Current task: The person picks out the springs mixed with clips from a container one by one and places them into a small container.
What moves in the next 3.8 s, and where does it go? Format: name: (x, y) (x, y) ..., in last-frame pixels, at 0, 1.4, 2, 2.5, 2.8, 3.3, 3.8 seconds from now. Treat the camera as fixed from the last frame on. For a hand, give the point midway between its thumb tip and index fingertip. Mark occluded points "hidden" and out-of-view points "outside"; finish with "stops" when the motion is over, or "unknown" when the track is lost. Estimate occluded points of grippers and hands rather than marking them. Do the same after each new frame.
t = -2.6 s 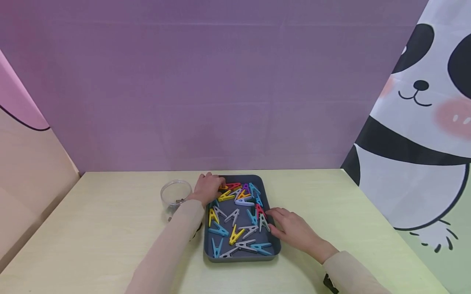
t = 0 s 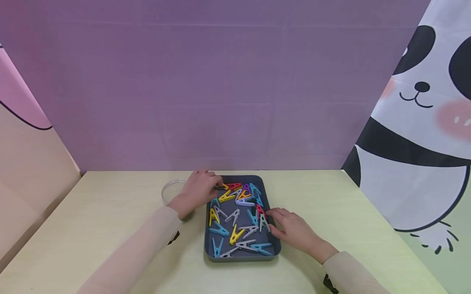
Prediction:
black spring: hidden (181, 188) (176, 193) (180, 200) (180, 200) hidden hidden

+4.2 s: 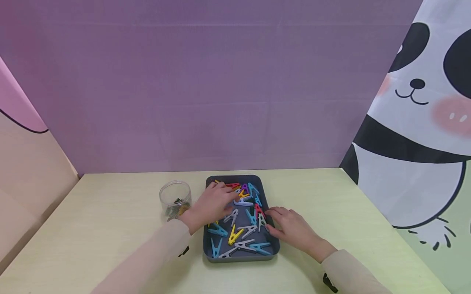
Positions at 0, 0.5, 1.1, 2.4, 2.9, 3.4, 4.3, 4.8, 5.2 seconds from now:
dark green spring: hidden hidden hidden hidden hidden hidden (239, 207) (228, 204) (212, 199)

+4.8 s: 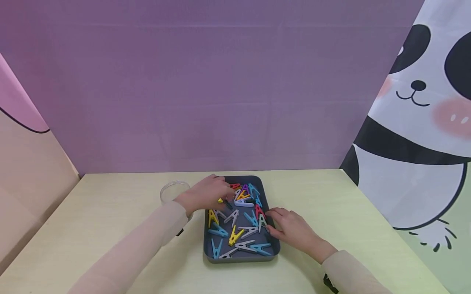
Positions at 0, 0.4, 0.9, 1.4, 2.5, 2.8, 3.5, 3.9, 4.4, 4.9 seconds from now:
dark green spring: (228, 205) (212, 200) (191, 192) (178, 191) (180, 204) stops
left hand: (236, 204) (221, 200) (199, 192) (187, 191) (191, 194) (193, 191) (208, 185) (222, 190) (236, 194) (245, 193)

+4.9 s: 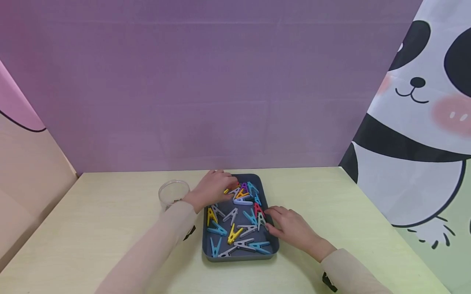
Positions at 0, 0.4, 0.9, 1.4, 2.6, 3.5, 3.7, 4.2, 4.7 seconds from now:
left hand: (244, 191) (252, 188) (259, 189) (262, 192) (263, 199) (263, 201) (263, 201) (264, 200) (264, 198)

